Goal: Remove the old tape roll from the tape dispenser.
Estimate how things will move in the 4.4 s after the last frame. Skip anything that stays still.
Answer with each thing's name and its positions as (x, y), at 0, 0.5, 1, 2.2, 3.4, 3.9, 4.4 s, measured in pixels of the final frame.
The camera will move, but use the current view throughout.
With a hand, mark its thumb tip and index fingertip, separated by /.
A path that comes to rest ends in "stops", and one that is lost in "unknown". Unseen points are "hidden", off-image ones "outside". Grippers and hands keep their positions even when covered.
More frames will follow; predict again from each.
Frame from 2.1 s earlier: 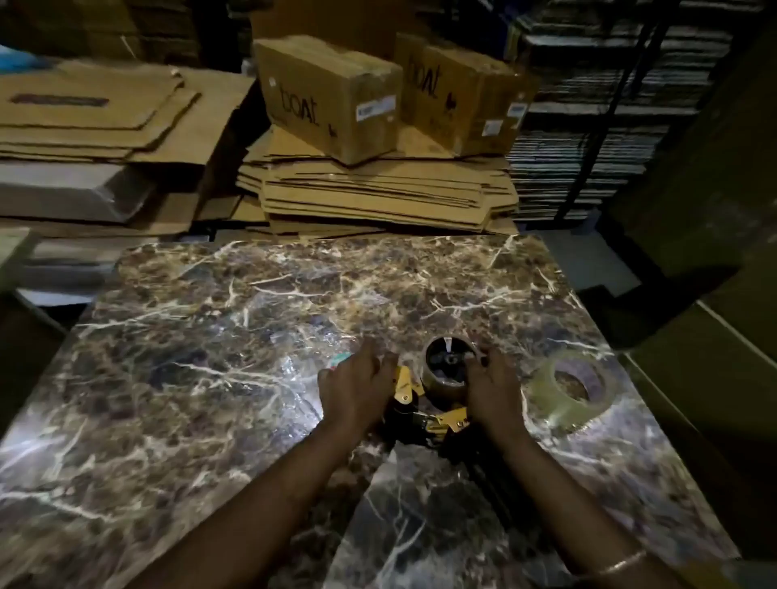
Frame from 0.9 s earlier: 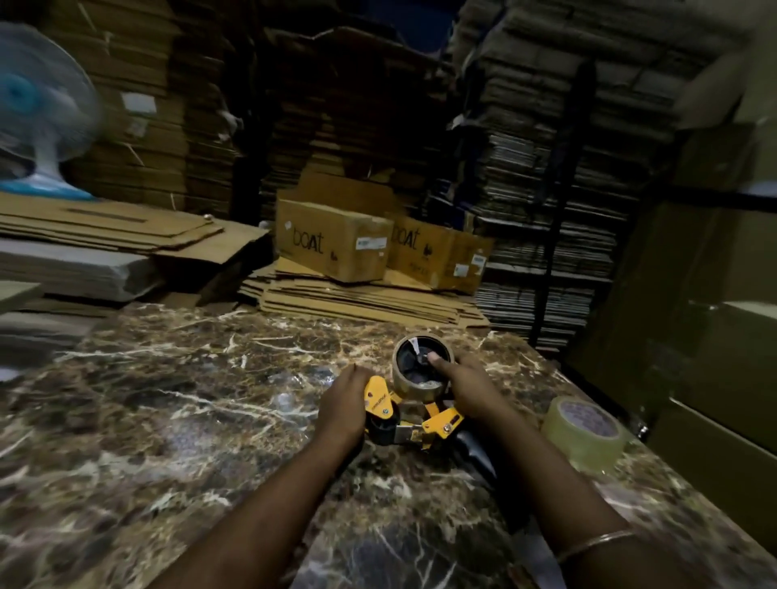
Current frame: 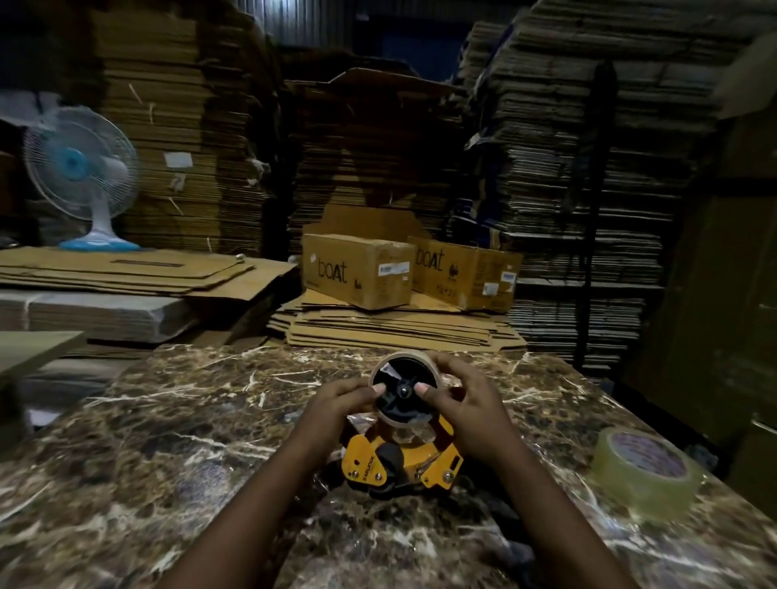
yellow and black tape dispenser: (415, 459) (419, 460) (417, 461) (409, 476) (397, 483) stops
thin, nearly empty tape roll: (406, 389) (406, 389) (404, 391) (394, 412) (380, 422) stops
left hand: (386, 387)/(390, 388) (397, 387)/(387, 372) (394, 389)/(386, 385) (383, 399)/(361, 411) (376, 421)/(351, 408) (370, 423)/(365, 419) (374, 418)/(364, 419)
right hand: (419, 383)/(423, 354) (423, 384)/(430, 357) (411, 392)/(430, 373) (401, 403)/(416, 416) (380, 416)/(406, 420) (381, 416)/(409, 415) (386, 412)/(411, 410)

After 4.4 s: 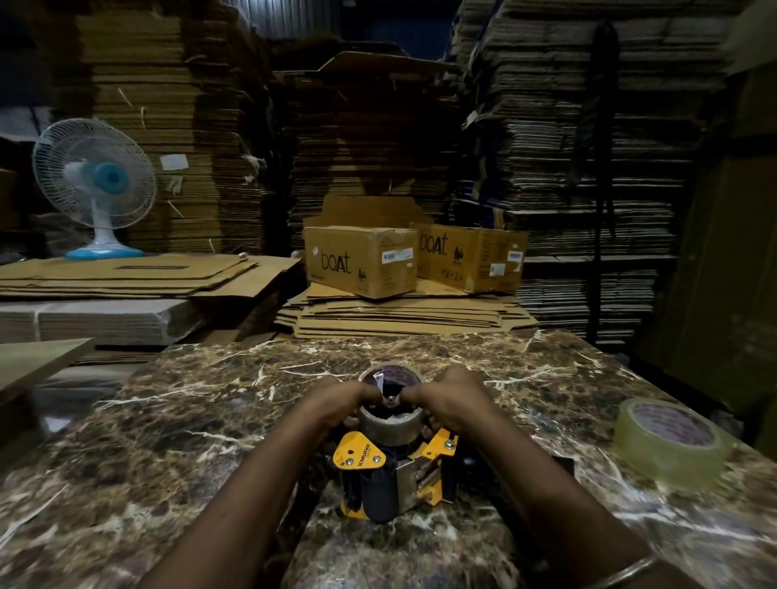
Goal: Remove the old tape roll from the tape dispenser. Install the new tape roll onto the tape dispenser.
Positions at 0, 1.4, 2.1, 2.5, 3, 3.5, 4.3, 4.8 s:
yellow and black tape dispenser: (410, 470) (418, 464) (431, 457) (434, 457) (439, 467) (415, 495) (393, 491) (393, 491)
thin, nearly empty tape roll: (391, 404) (420, 374) (452, 381) (454, 380) (461, 384) stops
full yellowish clear tape roll: (671, 443) (671, 443) (671, 443) (671, 443) (671, 443) (671, 443) (676, 436) (666, 426)
left hand: (384, 404)/(375, 406) (381, 456)/(390, 398) (377, 451)/(390, 383) (374, 449)/(394, 381) (377, 445)/(393, 383) (383, 422)/(392, 380) (426, 398)/(420, 386) (430, 397)/(422, 386)
right hand: (396, 398)/(423, 394) (408, 385)/(433, 345) (438, 381)/(476, 378) (450, 365)/(476, 371) (469, 446)/(495, 468) (406, 520)/(452, 517) (631, 438)/(647, 432) (640, 438)/(666, 420)

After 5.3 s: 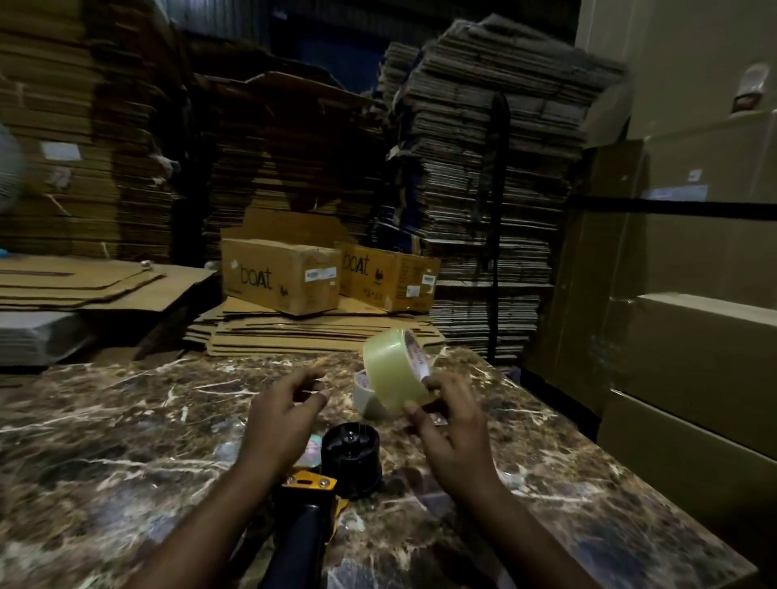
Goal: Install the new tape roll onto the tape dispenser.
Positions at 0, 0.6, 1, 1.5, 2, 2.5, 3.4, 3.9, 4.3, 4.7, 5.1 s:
full yellowish clear tape roll: (398, 369) (387, 353) (373, 379) (379, 382) (371, 353) (342, 379) (376, 379) (371, 389) (375, 396) (361, 407) (353, 429)
left hand: (322, 390)/(328, 371) (279, 351)/(308, 343) (343, 391)/(333, 363) (326, 382)/(327, 374) (291, 380)/(297, 357) (292, 347)/(310, 367) (305, 369)/(289, 383) (326, 389)/(327, 351) (321, 389)/(331, 358) (296, 366)/(320, 369) (326, 392)/(324, 411)
right hand: (406, 399)/(415, 385) (421, 358)/(395, 354) (407, 384)/(378, 381) (412, 386)/(388, 385) (399, 357)/(393, 360) (365, 402)/(359, 387) (368, 416)/(394, 335) (376, 427)/(386, 347) (372, 415)/(393, 354) (350, 423)/(382, 361) (337, 445)/(366, 382)

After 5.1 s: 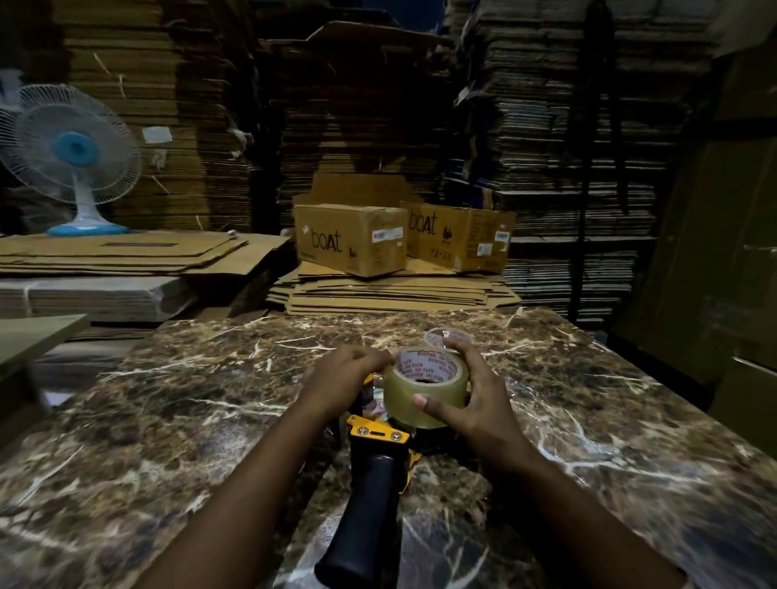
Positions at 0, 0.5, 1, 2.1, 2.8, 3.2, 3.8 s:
full yellowish clear tape roll: (426, 386) (426, 388) (426, 390) (424, 401) (424, 406) (424, 413) (424, 413)
left hand: (397, 348)/(396, 368) (397, 361)/(398, 373) (401, 364)/(399, 374) (390, 374)/(392, 385) (384, 382)/(391, 376) (397, 387)/(398, 382) (338, 415)/(355, 395)
right hand: (410, 401)/(439, 340) (430, 426)/(437, 361) (431, 422)/(437, 362) (430, 438)/(438, 378) (436, 438)/(442, 376) (431, 451)/(445, 386) (426, 453)/(445, 386)

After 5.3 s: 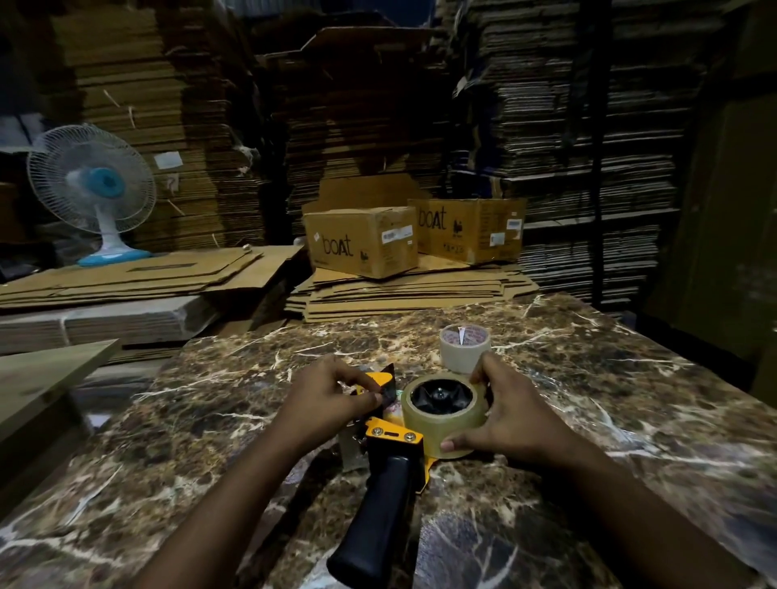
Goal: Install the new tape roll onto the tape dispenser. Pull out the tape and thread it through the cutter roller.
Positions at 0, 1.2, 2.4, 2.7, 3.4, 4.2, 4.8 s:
yellow and black tape dispenser: (396, 451) (388, 449) (388, 447) (383, 449) (383, 447) (386, 449) (370, 448)
full yellowish clear tape roll: (443, 412) (425, 409) (395, 400) (387, 400) (383, 400) (385, 401) (376, 405)
left hand: (380, 396)/(380, 391) (375, 412)/(386, 411) (288, 451)/(287, 456) (256, 446)/(262, 428) (252, 462)/(270, 469) (277, 471)/(276, 411) (276, 440)/(281, 441)
right hand: (441, 450)/(474, 389) (390, 450)/(403, 378) (387, 446)/(411, 435) (382, 445)/(402, 432) (383, 442)/(404, 432) (384, 444)/(406, 430) (321, 460)/(337, 387)

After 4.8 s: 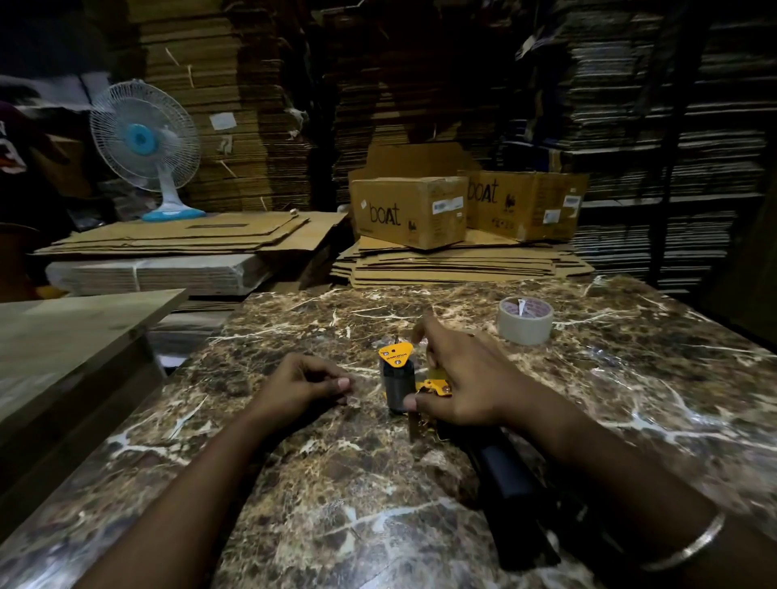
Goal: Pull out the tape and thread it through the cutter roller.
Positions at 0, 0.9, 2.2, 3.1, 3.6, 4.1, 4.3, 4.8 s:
yellow and black tape dispenser: (442, 401) (437, 400) (438, 408) (417, 377) (420, 363) (420, 372) (420, 375) (444, 384)
full yellowish clear tape roll: (452, 361) hidden (445, 357) (453, 326) (460, 326) (460, 331) (459, 326) (461, 337)
left hand: (346, 387)/(351, 389) (372, 372)/(377, 370) (378, 359)/(374, 356) (372, 366)/(355, 365) (351, 363)/(340, 372) (359, 367)/(345, 392) (368, 417)/(365, 429) (398, 403)/(402, 417)
right hand: (400, 405)/(412, 342) (406, 422)/(389, 325) (393, 413)/(387, 346) (405, 379)/(388, 341) (401, 371)/(392, 336) (396, 372)/(390, 348) (402, 357)/(394, 348) (470, 368)/(475, 356)

